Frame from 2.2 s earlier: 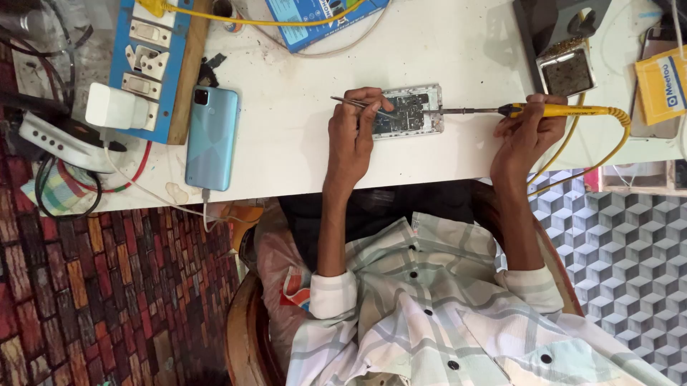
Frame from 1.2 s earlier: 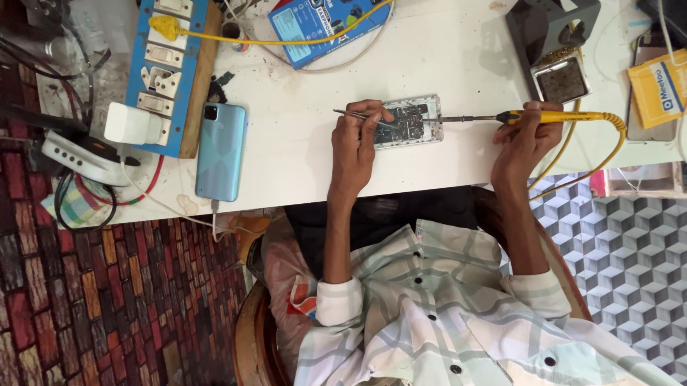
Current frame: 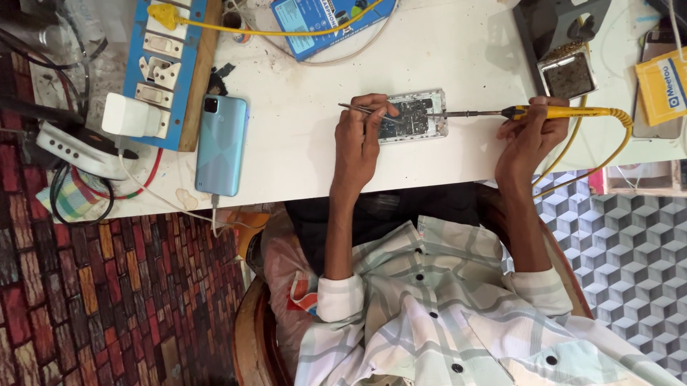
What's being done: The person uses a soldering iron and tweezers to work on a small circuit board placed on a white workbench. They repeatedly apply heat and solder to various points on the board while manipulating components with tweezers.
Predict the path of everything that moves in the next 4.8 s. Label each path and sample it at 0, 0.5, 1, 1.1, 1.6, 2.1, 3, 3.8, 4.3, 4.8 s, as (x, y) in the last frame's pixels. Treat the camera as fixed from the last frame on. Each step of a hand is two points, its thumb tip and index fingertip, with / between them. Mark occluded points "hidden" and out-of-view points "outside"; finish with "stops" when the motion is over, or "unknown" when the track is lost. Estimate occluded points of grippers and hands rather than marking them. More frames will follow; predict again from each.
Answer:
right hand: (543, 99)/(534, 104) (543, 97)/(534, 104) (554, 95)/(543, 101) (556, 96)/(547, 97) (552, 94)/(546, 98) (540, 93)/(537, 99) (533, 93)/(528, 96) (530, 94)/(527, 100) (539, 97)/(535, 103) (535, 98)/(535, 102)

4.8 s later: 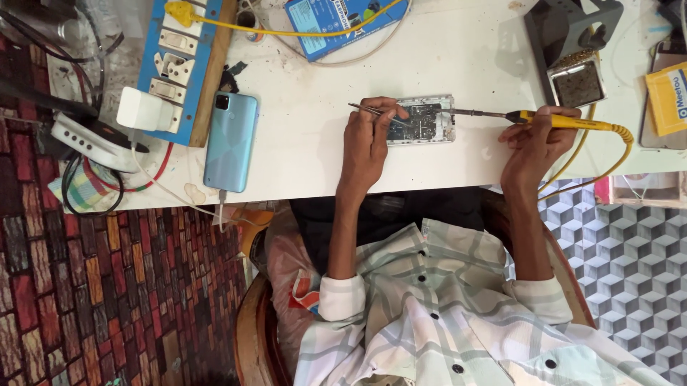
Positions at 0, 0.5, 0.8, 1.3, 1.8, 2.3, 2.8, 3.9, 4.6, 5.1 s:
yellow soldering iron: (525, 117) (523, 116) (524, 116) (514, 129) (525, 121) stops
metal tweezers: (378, 114) (379, 114) (380, 112) (377, 110) (379, 111) (352, 127) hidden hidden hidden hidden
opened white phone with exposed circuit board: (414, 120) (414, 120) (414, 120) (414, 120) (414, 120) (414, 120) (417, 113) (426, 114) (439, 110) (438, 117)
left hand: (390, 108)/(397, 104) (390, 108)/(397, 105) (391, 108)/(398, 105) (388, 107)/(395, 102) (391, 107)/(397, 105) (353, 115)/(366, 116) (397, 139)/(365, 120) (413, 73)/(368, 70) (432, 61)/(395, 54) (434, 82)/(406, 63)
right hand: (547, 108)/(547, 112) (545, 107)/(540, 111) (544, 107)/(540, 113) (531, 122)/(532, 129) (545, 110)/(544, 118) (544, 115)/(540, 120) (550, 112)/(544, 117) (551, 113)/(546, 119) stops

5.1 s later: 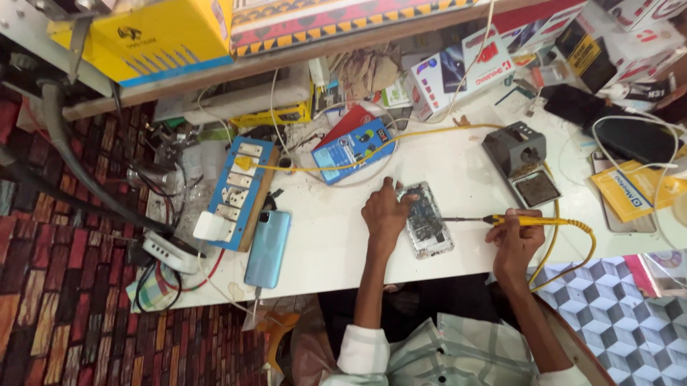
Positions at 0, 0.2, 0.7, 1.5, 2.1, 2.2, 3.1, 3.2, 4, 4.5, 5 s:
metal tweezers: hidden hidden (390, 189) (376, 205) (365, 214) (363, 212) (381, 218) (380, 217) (386, 215) (382, 214) (378, 216)
left hand: (419, 195)/(396, 184) (421, 201)/(397, 187) (412, 206)/(385, 197) (371, 193)/(389, 198) (357, 201)/(371, 203) (352, 202)/(370, 202) (387, 212)/(393, 209) (385, 211)/(393, 207) (392, 213)/(401, 214) (388, 213)/(398, 214) (383, 214)/(391, 213)

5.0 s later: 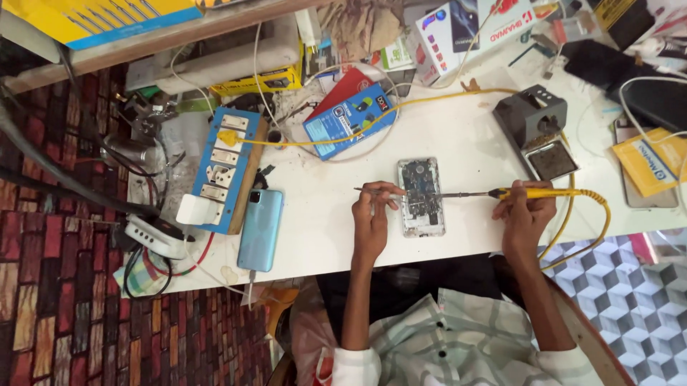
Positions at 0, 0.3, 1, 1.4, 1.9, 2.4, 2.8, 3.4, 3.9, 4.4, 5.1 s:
right hand: (519, 182)/(520, 187) (518, 182)/(519, 186) (519, 182)/(520, 189) (519, 184)/(519, 187) (535, 181)/(531, 186) (524, 185)/(521, 191) (516, 178)/(514, 187) (511, 178)/(515, 184) stops

